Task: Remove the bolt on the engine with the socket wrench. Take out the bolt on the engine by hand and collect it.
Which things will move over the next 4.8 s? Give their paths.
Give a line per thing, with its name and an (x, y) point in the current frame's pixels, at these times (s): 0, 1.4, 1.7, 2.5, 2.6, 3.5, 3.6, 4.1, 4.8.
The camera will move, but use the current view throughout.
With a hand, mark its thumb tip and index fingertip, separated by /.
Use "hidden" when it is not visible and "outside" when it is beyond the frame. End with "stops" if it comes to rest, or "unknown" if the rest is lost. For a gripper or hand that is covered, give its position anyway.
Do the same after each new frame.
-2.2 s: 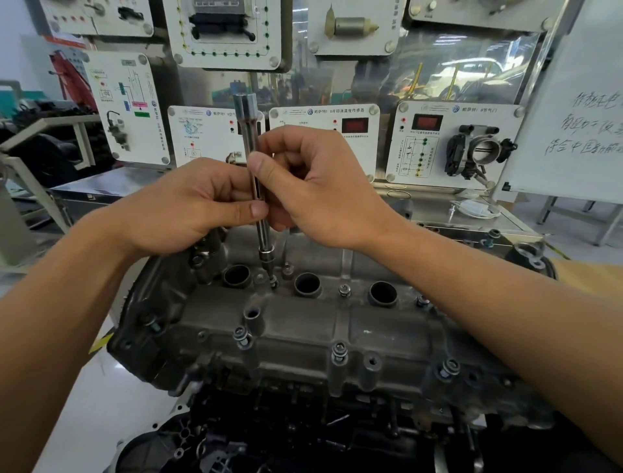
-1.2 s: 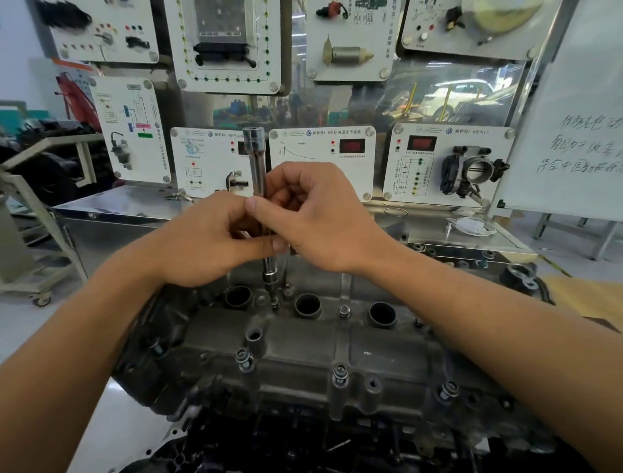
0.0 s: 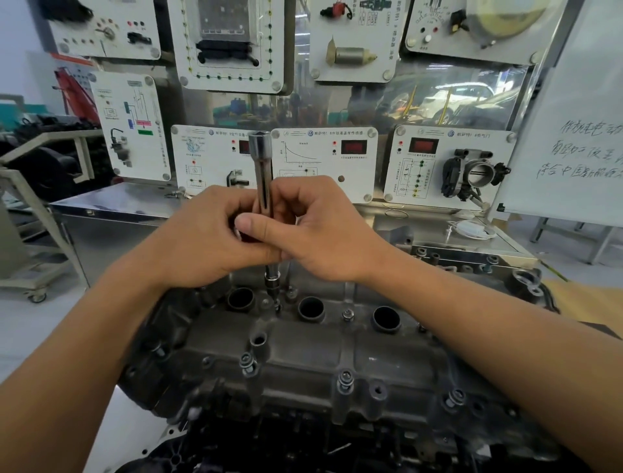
chrome socket wrench: (268, 219) (267, 219) (277, 220) (293, 158) (405, 67) hidden hidden hidden hidden
left hand: (290, 252)/(283, 238) (292, 256)/(285, 239) (282, 261)/(290, 251) (327, 208)/(322, 218) (397, 177)/(392, 193) outside outside unknown
right hand: (244, 218)/(268, 227) (260, 217)/(271, 224) (267, 220)/(273, 222) (277, 143)/(287, 170) (351, 79)/(358, 121) outside outside outside (523, 326)/(508, 330)

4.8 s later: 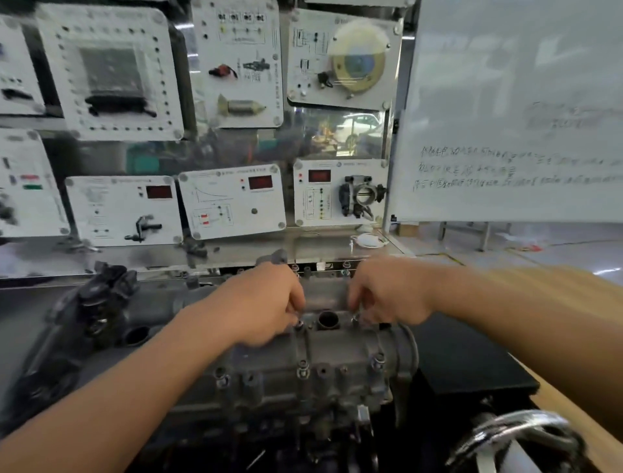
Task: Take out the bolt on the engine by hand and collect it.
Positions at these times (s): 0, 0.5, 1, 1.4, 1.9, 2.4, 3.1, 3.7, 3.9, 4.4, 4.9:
bunch of steel bolts: hidden hidden hidden hidden hidden hidden hidden hidden hidden (141, 292) (147, 304)
steel bolt: (355, 319) (357, 320) (340, 300) (320, 302) (313, 301) (319, 301) (317, 303) (285, 283) (251, 288) hidden hidden
steel bolt: (235, 336) (235, 336) (235, 336) (235, 336) (235, 336) (235, 336) (235, 336) (235, 336) (235, 336) (211, 315) (184, 290)
left hand: (299, 317)/(306, 310) (304, 325)/(306, 323) (306, 321)/(291, 324) (302, 328)/(303, 327) (304, 325)/(300, 328) (298, 330)/(287, 329) (301, 330)/(311, 314) (281, 277)/(294, 272) (254, 270)/(275, 268) (145, 251)/(164, 268) (135, 252)/(186, 288)
right hand: (363, 314)/(357, 319) (360, 319)/(368, 319) (336, 297)/(332, 295) (318, 300)/(325, 305) (311, 294)/(319, 301) (315, 291)/(324, 298) (314, 292)/(319, 298) (289, 272)/(285, 280) (250, 270)/(248, 277) (220, 334)/(245, 319) (177, 275)/(179, 283)

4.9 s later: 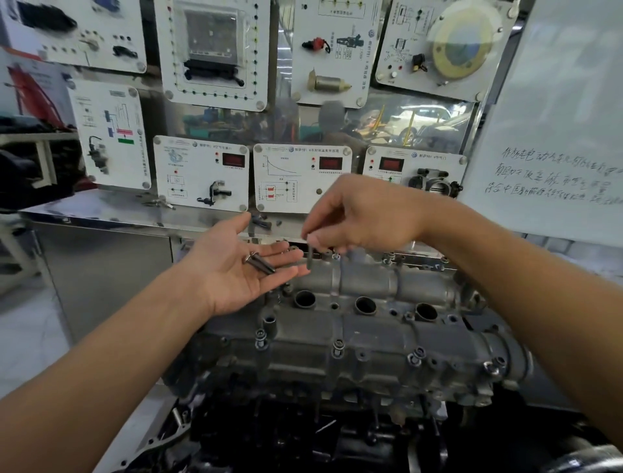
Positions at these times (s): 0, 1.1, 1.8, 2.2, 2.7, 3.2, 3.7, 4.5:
bunch of steel bolts: (260, 263) (235, 244) (231, 290) (152, 449) (209, 433) (240, 427) (245, 420) (266, 430)
steel bolt: hidden hidden hidden hidden (182, 301) (238, 424) hidden hidden
steel bolt: (261, 337) (261, 337) (261, 337) (261, 337) (261, 337) (261, 337) (261, 337) (256, 429)
left hand: (255, 213)/(295, 254) (228, 196)/(261, 225) (237, 229)/(269, 255) (144, 358)/(184, 395) (181, 384)/(226, 384) (216, 358)/(270, 361) (221, 363)/(268, 370) (238, 361)/(293, 372)
right hand: (306, 241)/(306, 248) (278, 293)/(275, 292) (218, 267)/(227, 276) (171, 324)/(190, 321) (183, 302)/(210, 315) (211, 394)/(241, 391) (273, 324)/(259, 306) (240, 394)/(257, 401)

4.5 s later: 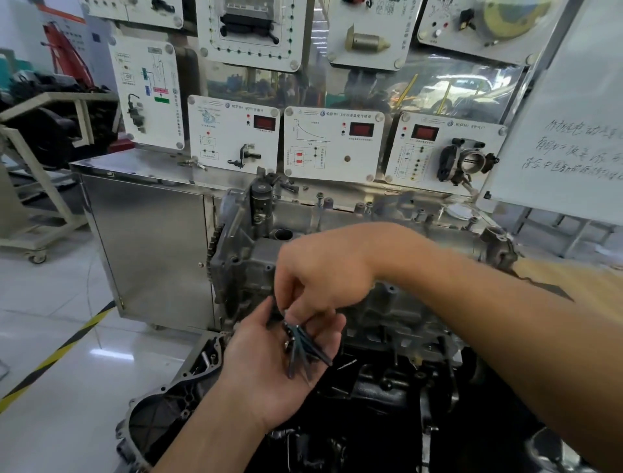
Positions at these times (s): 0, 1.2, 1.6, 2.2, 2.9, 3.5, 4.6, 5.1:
bunch of steel bolts: (303, 349) (353, 344) (358, 350) (387, 354) (404, 359) (429, 372) (467, 384) (468, 385)
steel bolt: (442, 292) (442, 292) (442, 292) (445, 293) (452, 282) hidden hidden hidden
left hand: (278, 293)/(328, 304) (346, 291)/(391, 310) (347, 302)/(384, 312) (371, 300)/(420, 320) (389, 301)/(438, 326) (420, 315)/(469, 339) (453, 321)/(503, 349) (450, 321)/(500, 348)
right hand: (284, 314)/(298, 322) (344, 301)/(363, 311) (361, 251)/(366, 252) (433, 292)/(440, 299) (443, 259)/(454, 269) (427, 303)/(413, 302) (512, 306)/(513, 316) (494, 289)/(525, 303)

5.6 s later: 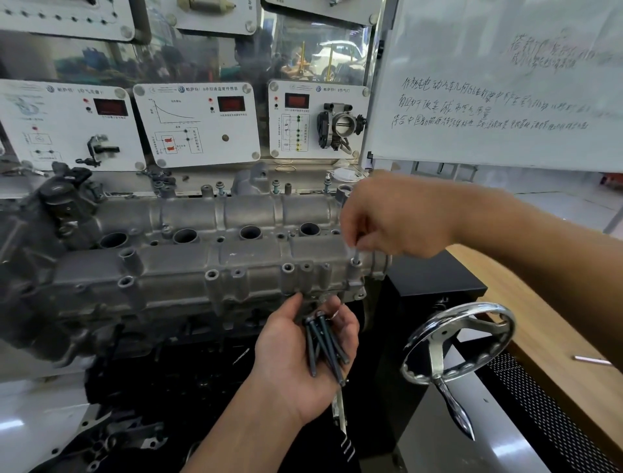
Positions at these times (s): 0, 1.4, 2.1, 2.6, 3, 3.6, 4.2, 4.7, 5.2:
bunch of steel bolts: (324, 344) (273, 282) (282, 275) (282, 275) (282, 274) (284, 281) (253, 269) (246, 269) (243, 270)
steel bolt: (327, 180) (332, 194) (331, 190) (332, 190) (330, 189) (267, 273) hidden hidden hidden
left hand: (306, 288)/(344, 300) (279, 217)/(296, 238) (288, 216)/(301, 237) (288, 218)/(301, 237) (287, 219)/(300, 239) (279, 237)/(313, 231) (241, 218)/(274, 223) (237, 218)/(271, 224) (234, 219)/(268, 225)
right hand: (353, 242)/(350, 249) (331, 181)/(329, 176) (307, 184)/(340, 182) (313, 182)/(347, 182) (324, 182)/(328, 180) (253, 234)/(270, 252) (270, 160)/(301, 176) (263, 184)/(293, 184) (265, 191)/(282, 189)

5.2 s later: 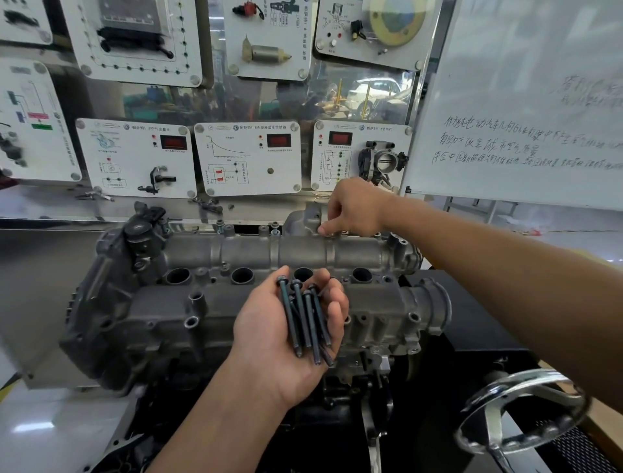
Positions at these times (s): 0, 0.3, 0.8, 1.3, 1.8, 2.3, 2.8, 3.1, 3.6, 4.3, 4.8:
bunch of steel bolts: (305, 319) (305, 319) (305, 318) (286, 327) (246, 317) (249, 310) stops
steel bolt: (324, 233) (325, 234) (325, 190) (263, 318) hidden hidden hidden hidden hidden hidden hidden
left hand: (296, 265)/(333, 277) (297, 264)/(332, 278) (298, 264)/(333, 275) (281, 266)/(320, 273) (242, 266)/(266, 272) (243, 262)/(266, 268) stops
right hand: (317, 231)/(333, 230) (318, 233)/(332, 230) (326, 169)/(327, 176) (258, 284)/(269, 291) (256, 217)/(292, 222) (282, 227)/(271, 226) (275, 229)/(279, 227) (267, 221)/(292, 222) (271, 223)/(289, 224) (274, 223)/(277, 227) (279, 225)/(271, 222)

